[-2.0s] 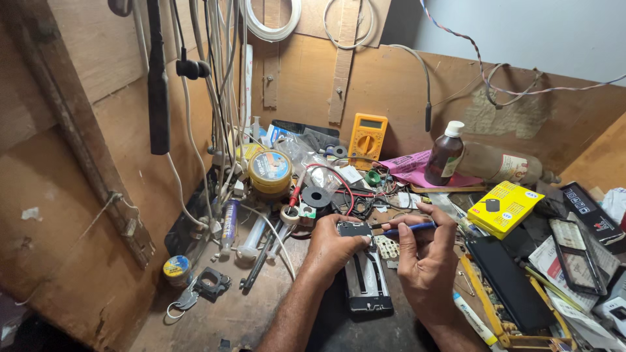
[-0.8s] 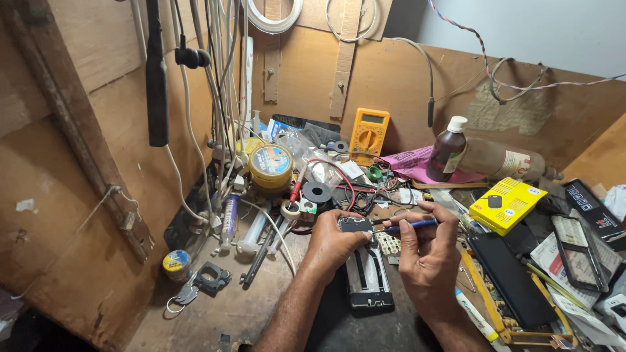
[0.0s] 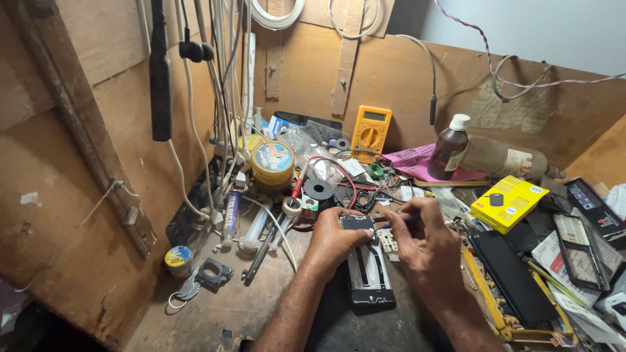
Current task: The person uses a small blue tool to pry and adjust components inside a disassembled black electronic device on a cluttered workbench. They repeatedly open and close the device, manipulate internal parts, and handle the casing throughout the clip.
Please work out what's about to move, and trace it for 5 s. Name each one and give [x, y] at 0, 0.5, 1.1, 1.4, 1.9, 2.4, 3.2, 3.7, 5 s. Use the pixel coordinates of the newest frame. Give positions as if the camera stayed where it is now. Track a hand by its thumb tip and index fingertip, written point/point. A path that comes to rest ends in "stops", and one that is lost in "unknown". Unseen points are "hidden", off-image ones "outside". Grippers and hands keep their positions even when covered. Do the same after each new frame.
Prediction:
small blue screwdriver: [401, 221] [399, 209] stops
right hand: [391, 217]/[408, 211] [384, 209]/[402, 196] [381, 207]/[404, 196] [381, 206]/[404, 195] [382, 210]/[398, 191] [378, 207]/[398, 190] [381, 206]/[403, 192] [384, 213]/[398, 193] [385, 214]/[400, 199]

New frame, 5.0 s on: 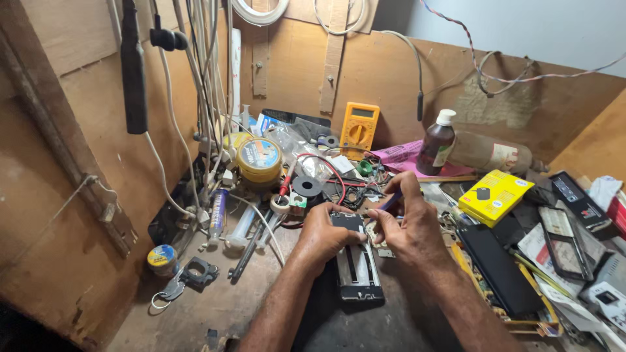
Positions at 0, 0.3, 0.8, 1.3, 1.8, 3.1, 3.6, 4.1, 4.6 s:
black disassembled smartphone: [357, 258] [359, 258] [360, 257] [362, 258] [356, 253] [347, 250] [349, 241] stops
small blue screwdriver: [385, 206] [387, 207] [391, 206] [391, 207] [390, 204] [429, 250] [412, 247] hidden hidden
left hand: [363, 240]/[351, 215] [365, 239]/[350, 216] [366, 239]/[351, 215] [365, 239]/[349, 216] [361, 234]/[344, 212] [356, 228]/[346, 201] [343, 212]/[346, 202] [350, 211]/[353, 201] [355, 210]/[361, 205]
right hand: [374, 211]/[388, 195] [370, 206]/[390, 194] [377, 208]/[396, 192] [376, 207]/[398, 196] [376, 205]/[390, 193] [428, 248]/[443, 252] [421, 256]/[429, 250] [389, 254]/[396, 239] [389, 245]/[398, 242]

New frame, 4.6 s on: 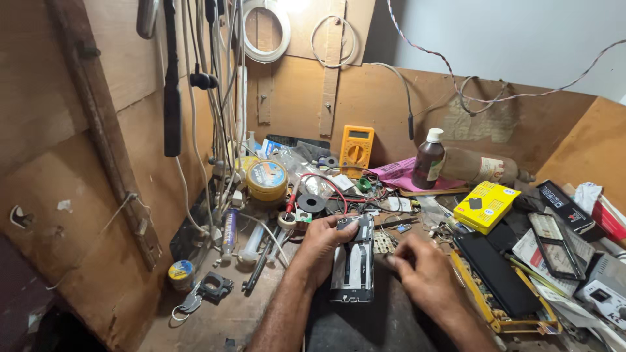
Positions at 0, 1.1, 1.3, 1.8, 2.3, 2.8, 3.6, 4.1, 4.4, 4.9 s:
small gray rectangular phone part: [387, 257] [382, 238] [382, 241] [383, 240] [381, 239] [383, 242] [389, 240] [393, 239] [384, 233] [383, 232]
right hand: [392, 258]/[401, 255] [387, 238]/[384, 236] [386, 241]/[385, 239] [388, 239]/[388, 236] [385, 239]/[386, 237] [390, 243]/[387, 247] [422, 233]/[422, 237] [399, 242]/[393, 238] [389, 235]/[386, 232] [388, 234]/[387, 232]

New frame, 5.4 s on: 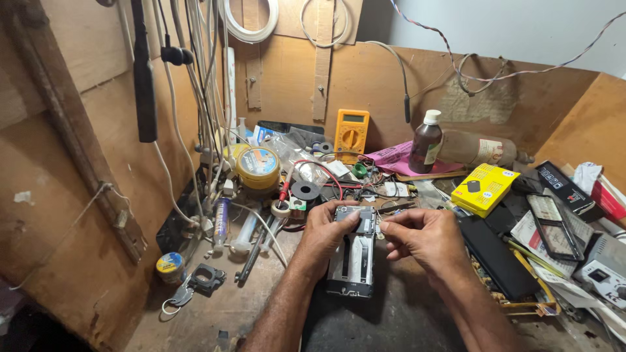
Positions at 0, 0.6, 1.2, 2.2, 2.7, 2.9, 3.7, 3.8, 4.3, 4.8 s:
black disassembled smartphone: [352, 251] [352, 251] [350, 252] [347, 249] [347, 246] [345, 244] [345, 238] [346, 235] [358, 221] [381, 226]
small gray rectangular phone part: [379, 225] [377, 224] [375, 227] [377, 254] [379, 254] [377, 255] [383, 259] stops
left hand: [357, 214]/[360, 205] [357, 214]/[355, 204] [356, 216]/[356, 208] [348, 207]/[356, 213] [341, 204]/[355, 207] [342, 205]/[351, 212] [328, 194]/[342, 200] [330, 195]/[340, 195] [341, 197]/[339, 188] [367, 218]/[388, 221]
right hand: [383, 225]/[383, 223] [381, 221]/[381, 222] [378, 225]/[379, 226] [380, 249]/[384, 253] [385, 251]/[387, 253] [382, 253]/[387, 252] [401, 256]/[403, 248] [426, 247]/[426, 240] [380, 250]/[386, 227] [431, 214]/[418, 202]

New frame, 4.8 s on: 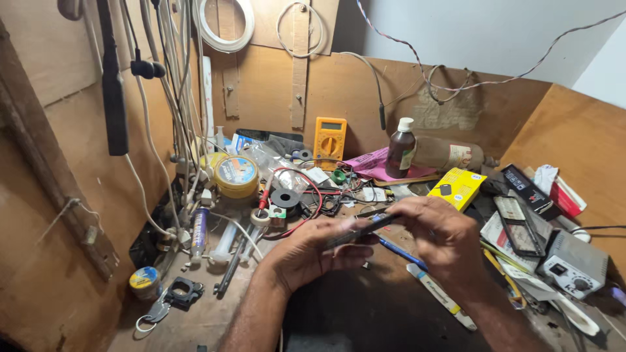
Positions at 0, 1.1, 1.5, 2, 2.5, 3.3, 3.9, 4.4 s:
black disassembled smartphone: [360, 231] [319, 209] [321, 212] [322, 213] [318, 217] [316, 213] stops
small blue screwdriver: [401, 253] [401, 253] [398, 231] hidden hidden hidden hidden hidden
left hand: [346, 224]/[367, 226] [316, 208]/[314, 199] [318, 210]/[318, 202] [321, 202]/[326, 200] [326, 200]/[327, 196] [328, 200]/[323, 195] [332, 199]/[323, 194] [334, 200]/[320, 194]
right hand: [407, 218]/[395, 207] [406, 231]/[413, 229] [394, 234]/[402, 223] [366, 233]/[371, 228] [380, 220]/[385, 225] [376, 231]/[372, 229] [360, 226]/[357, 225] [355, 230]/[357, 229]

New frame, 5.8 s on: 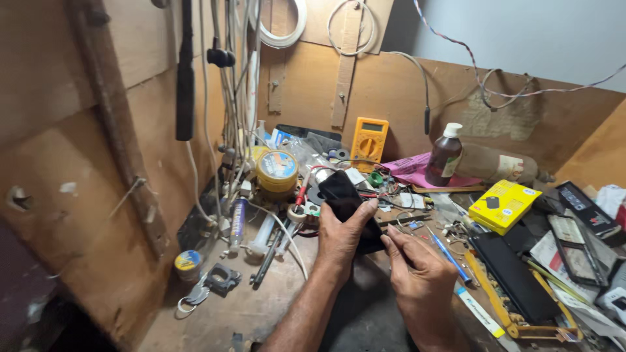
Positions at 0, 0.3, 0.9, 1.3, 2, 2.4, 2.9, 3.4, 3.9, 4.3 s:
black disassembled smartphone: [350, 212] [351, 212] [350, 213] [350, 213] [363, 214] [365, 214] [367, 215] [367, 214] [352, 207] [353, 207]
left hand: [374, 203]/[355, 195] [373, 203]/[356, 196] [371, 203]/[354, 195] [371, 204]/[355, 197] [390, 214]/[358, 193] [390, 217]/[360, 195] [391, 220]/[360, 200] [391, 220]/[360, 202] [377, 206]/[345, 192] [377, 207]/[343, 195]
right hand: [388, 241]/[392, 227] [385, 241]/[391, 227] [386, 244]/[396, 225] [384, 244]/[389, 229] [391, 254]/[393, 248] [390, 256]/[394, 254] [383, 264]/[394, 267] [382, 264]/[395, 265] [393, 241]/[390, 241] [384, 238]/[383, 242]

